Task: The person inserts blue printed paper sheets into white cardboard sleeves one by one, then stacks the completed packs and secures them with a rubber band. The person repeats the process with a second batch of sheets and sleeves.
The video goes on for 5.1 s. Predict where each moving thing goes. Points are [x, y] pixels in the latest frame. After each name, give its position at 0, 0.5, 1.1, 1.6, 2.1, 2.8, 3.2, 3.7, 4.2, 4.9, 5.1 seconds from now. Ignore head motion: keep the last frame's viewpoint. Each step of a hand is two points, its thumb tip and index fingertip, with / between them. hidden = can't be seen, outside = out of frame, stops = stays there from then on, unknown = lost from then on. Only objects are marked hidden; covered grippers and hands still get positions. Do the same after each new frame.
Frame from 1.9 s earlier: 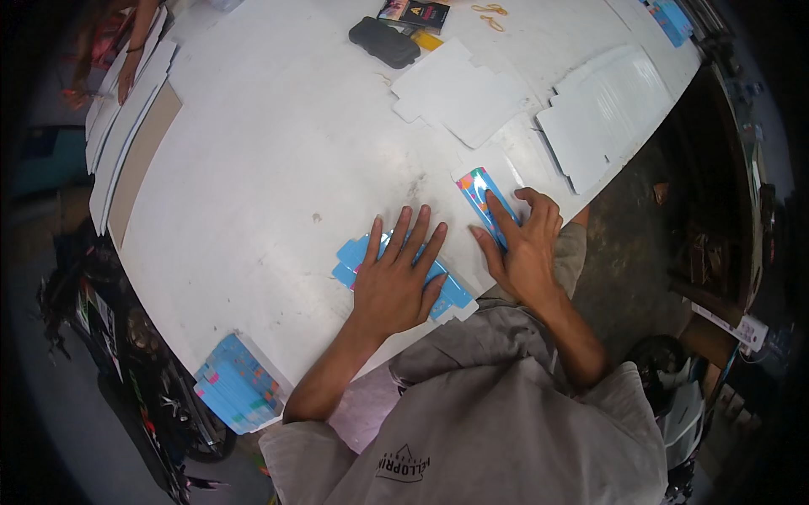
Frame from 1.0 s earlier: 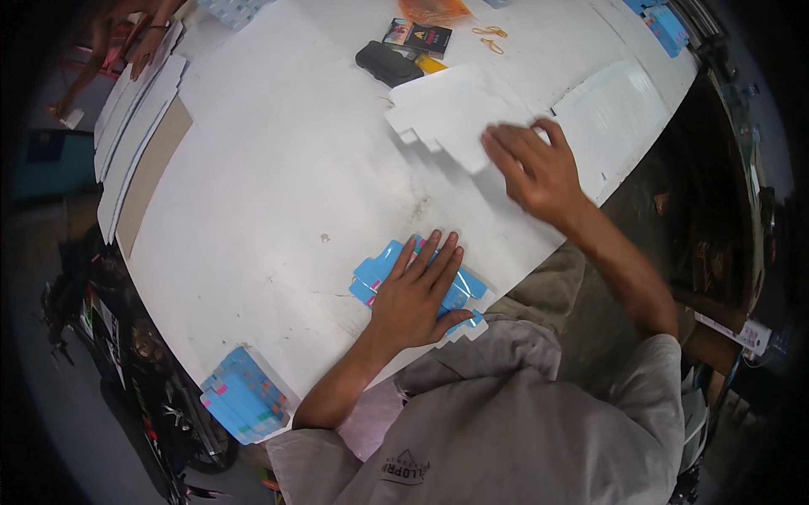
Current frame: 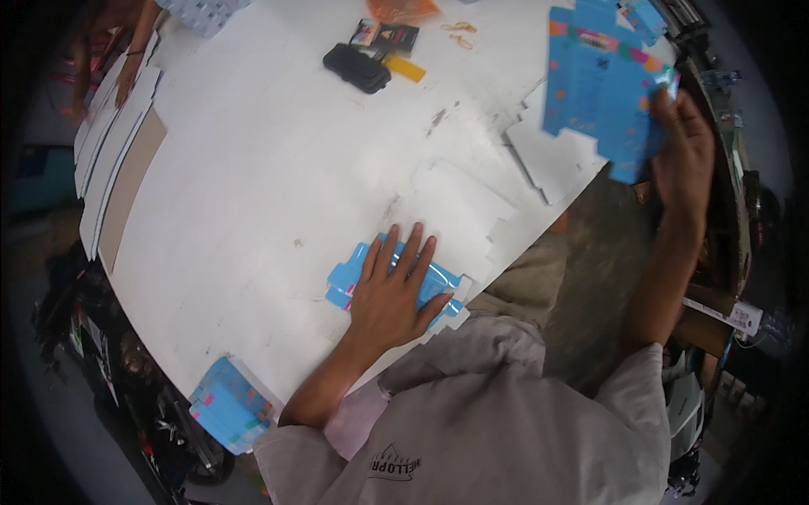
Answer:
blue and white carton blank: [604, 88] [452, 210] [471, 238] [479, 234] [428, 274] [427, 279] hidden hidden hidden hidden hidden
blue and white carton blank: hidden hidden hidden hidden hidden [466, 216] [434, 274] hidden hidden hidden hidden
blue and white carton blank: hidden hidden hidden hidden hidden hidden hidden [500, 201] [454, 234] [422, 274] hidden
blue and white carton blank: hidden hidden hidden hidden hidden hidden hidden hidden hidden [473, 222] [447, 238]
left hand: [446, 295]/[424, 240] [444, 296]/[426, 253] [432, 289]/[435, 255] [445, 282]/[445, 237] [438, 295]/[450, 246] [454, 287]/[457, 251] [440, 299]/[454, 247] [457, 286]/[461, 247] [453, 282]/[456, 236] [447, 284]/[446, 243] [449, 285]/[449, 240]
right hand: [657, 94]/[649, 99] [504, 188]/[485, 185] [473, 260]/[471, 238] [460, 249]/[472, 202] [454, 268]/[450, 260] [467, 229]/[463, 195] [492, 225]/[492, 209] [499, 210]/[506, 185] [479, 246]/[480, 218] [482, 245]/[484, 216] [472, 254]/[471, 230]

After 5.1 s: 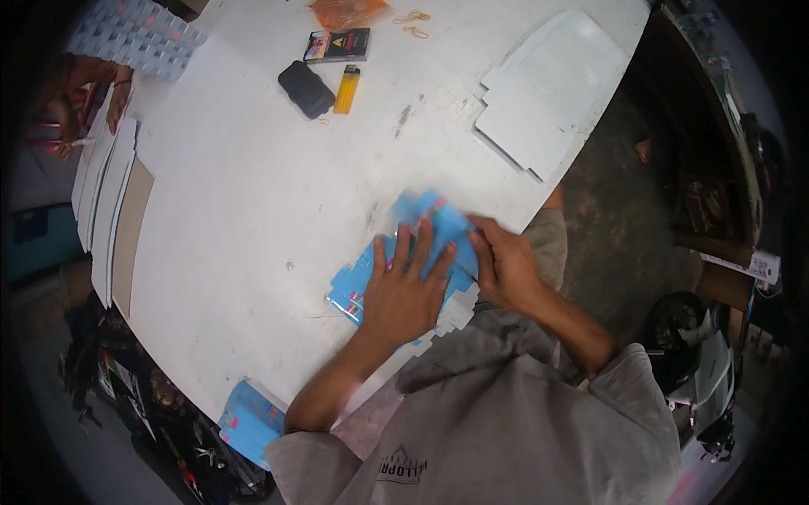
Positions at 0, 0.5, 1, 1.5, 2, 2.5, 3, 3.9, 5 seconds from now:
blue and white carton blank: [436, 235] [424, 264] hidden hidden hidden hidden hidden hidden hidden
blue and white carton blank: hidden [479, 204] [434, 250] [430, 258] hidden hidden hidden hidden hidden
blue and white carton blank: hidden hidden hidden [473, 187] [445, 248] hidden hidden hidden hidden
blue and white carton blank: hidden hidden hidden hidden hidden [453, 208] [442, 253] hidden hidden
blue and white carton blank: hidden hidden hidden hidden hidden hidden [488, 178] [459, 213] hidden
left hand: [447, 281]/[439, 236] [455, 273]/[453, 228] [452, 279]/[460, 232] [458, 266]/[457, 223] [455, 274]/[457, 221] [456, 260]/[459, 213] [464, 260]/[465, 214] [461, 263]/[472, 218] [454, 258]/[450, 209]
right hand: [464, 246]/[459, 222] [483, 208]/[485, 173] [460, 262]/[455, 233] [487, 208]/[477, 184] [484, 220]/[480, 208] [484, 220]/[480, 196] [496, 189]/[492, 158] [487, 211]/[484, 199] [491, 220]/[483, 196]

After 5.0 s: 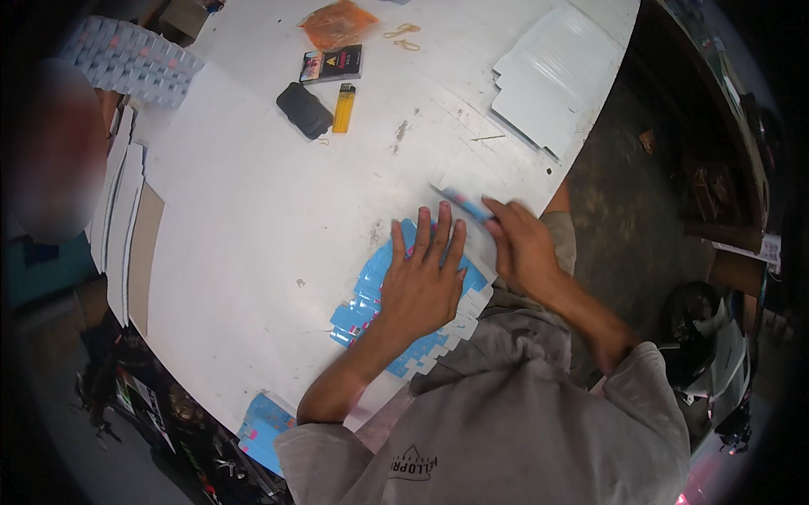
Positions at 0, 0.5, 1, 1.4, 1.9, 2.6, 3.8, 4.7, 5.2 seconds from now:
blue and white carton blank: [468, 215] [451, 261] hidden hidden hidden hidden hidden hidden hidden
blue and white carton blank: hidden [485, 184] [453, 253] [451, 256] hidden hidden hidden hidden hidden
blue and white carton blank: hidden hidden [476, 193] [494, 181] [455, 241] [451, 261] hidden hidden hidden
blue and white carton blank: hidden hidden hidden hidden hidden [469, 203] [456, 260] hidden hidden
blue and white carton blank: hidden hidden hidden hidden hidden hidden [489, 184] [461, 243] [459, 252]
blue and white carton blank: hidden hidden hidden hidden hidden hidden hidden [479, 186] [491, 202]
left hand: [460, 268]/[453, 220] [469, 275]/[464, 228] [462, 285]/[461, 225] [477, 274]/[462, 227] [465, 274]/[464, 227] [469, 267]/[458, 217] [465, 270]/[455, 215] [465, 272]/[466, 220] [481, 277]/[465, 223]
right hand: [494, 229]/[485, 206] [504, 193]/[493, 173] [477, 252]/[472, 222] [493, 234]/[510, 184] [484, 241]/[479, 224] [491, 218]/[485, 200] [489, 214]/[498, 172] [482, 243]/[477, 230] [488, 232]/[507, 184]

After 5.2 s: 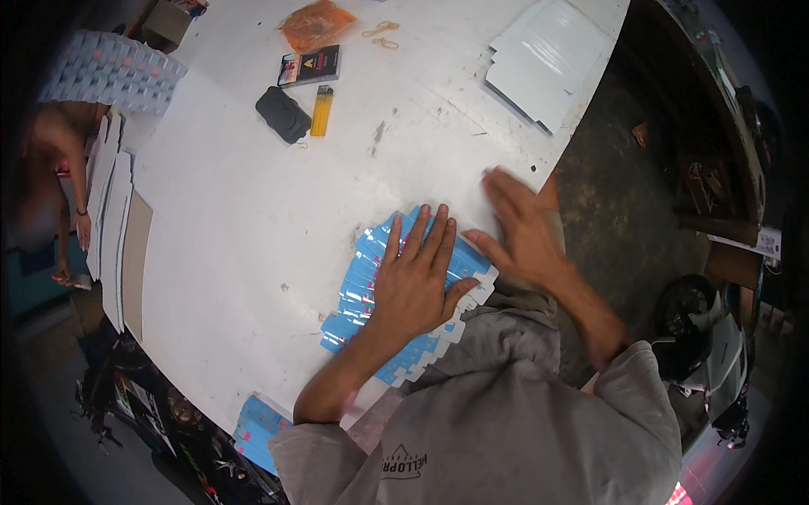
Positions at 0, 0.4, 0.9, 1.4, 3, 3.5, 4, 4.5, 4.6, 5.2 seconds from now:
blue and white carton blank: [474, 202] [466, 197] [463, 240] [448, 249] [441, 261] hidden hidden hidden hidden hidden
blue and white carton blank: hidden hidden hidden hidden [499, 124] [440, 248] hidden hidden hidden hidden
blue and white carton blank: hidden hidden hidden hidden hidden hidden [441, 210] [463, 229] [455, 231] [453, 243]
left hand: [465, 278]/[448, 223] [452, 266]/[445, 225] [446, 275]/[448, 215] [447, 274]/[453, 226] [462, 277]/[450, 224] [451, 274]/[446, 216] [450, 270]/[444, 215] [448, 277]/[446, 211] [448, 277]/[449, 211] [458, 274]/[456, 222]
right hand: [472, 232]/[492, 182] [479, 205]/[480, 172] [470, 218]/[469, 207] [469, 245]/[464, 238] [518, 147]/[512, 118] [467, 237]/[460, 213] [473, 206]/[470, 186] [494, 194]/[488, 191] [480, 220]/[475, 211] [470, 256]/[465, 239]

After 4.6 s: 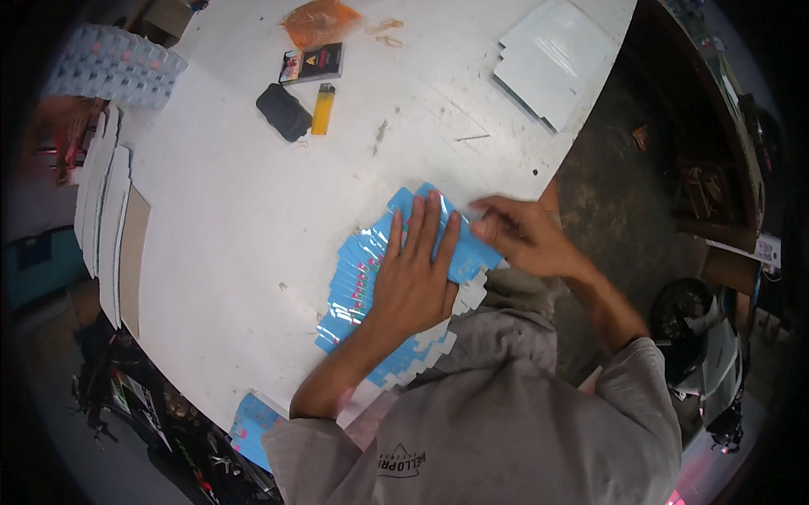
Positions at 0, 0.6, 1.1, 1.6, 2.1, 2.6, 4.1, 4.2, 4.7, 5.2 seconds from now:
blue and white carton blank: [455, 234] [453, 245] [441, 251] [439, 252] [439, 252] hidden hidden hidden hidden hidden
blue and white carton blank: hidden hidden hidden [538, 101] [489, 169] [442, 253] hidden hidden hidden hidden
blue and white carton blank: hidden hidden hidden hidden hidden hidden [483, 180] [480, 191] [443, 251] hidden
blue and white carton blank: hidden hidden hidden hidden hidden hidden hidden hidden [534, 82] [439, 242]
left hand: [447, 279]/[449, 213] [457, 275]/[456, 224] [464, 271]/[457, 223] [457, 267]/[455, 221] [461, 271]/[466, 227] [449, 272]/[453, 220] [459, 267]/[458, 222] [458, 265]/[457, 218] [464, 267]/[456, 219] [453, 269]/[449, 212]
right hand: [481, 223]/[475, 214] [470, 258]/[464, 241] [493, 284]/[490, 258] [528, 113]/[532, 87] [483, 177]/[486, 155] [472, 228]/[467, 216] [500, 199]/[493, 167] [498, 205]/[489, 173] [536, 104]/[535, 77] [473, 224]/[470, 216]

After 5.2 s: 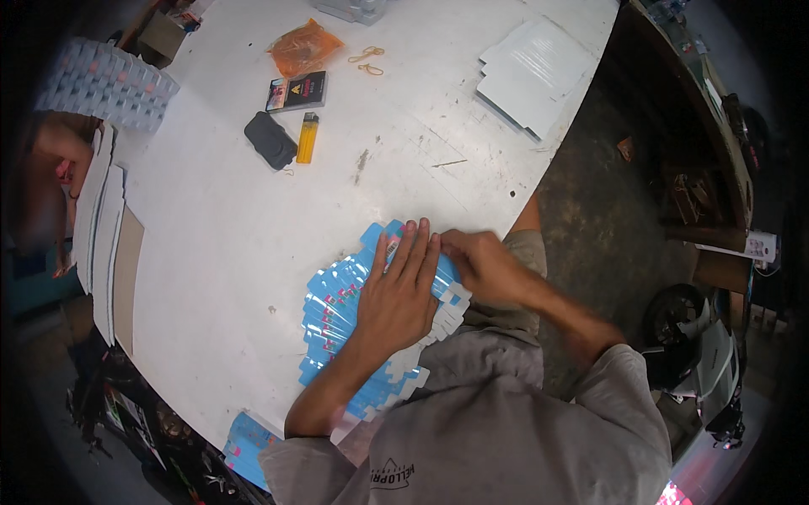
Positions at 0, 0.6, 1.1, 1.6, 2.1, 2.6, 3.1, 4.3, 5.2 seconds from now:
stack of white carton blanks: [533, 76] [533, 76] [533, 76] [533, 76] [533, 76] [533, 76] [533, 76] [515, 81] [488, 117]
blue and white carton blank: hidden [419, 238] [415, 271] hidden hidden hidden hidden hidden hidden
blue and white carton blank: hidden hidden [446, 213] [430, 260] [424, 269] hidden hidden hidden hidden
blue and white carton blank: hidden hidden hidden hidden [480, 136] [413, 262] [417, 273] hidden hidden
blue and white carton blank: hidden hidden hidden hidden hidden hidden [456, 177] [419, 277] hidden
right hand: [452, 247]/[450, 239] [452, 230]/[452, 202] [471, 219]/[467, 206] [447, 261]/[446, 251] [497, 151]/[496, 126] [448, 250]/[446, 231] [472, 193]/[465, 169] [524, 78]/[550, 32] [451, 255]/[444, 233]

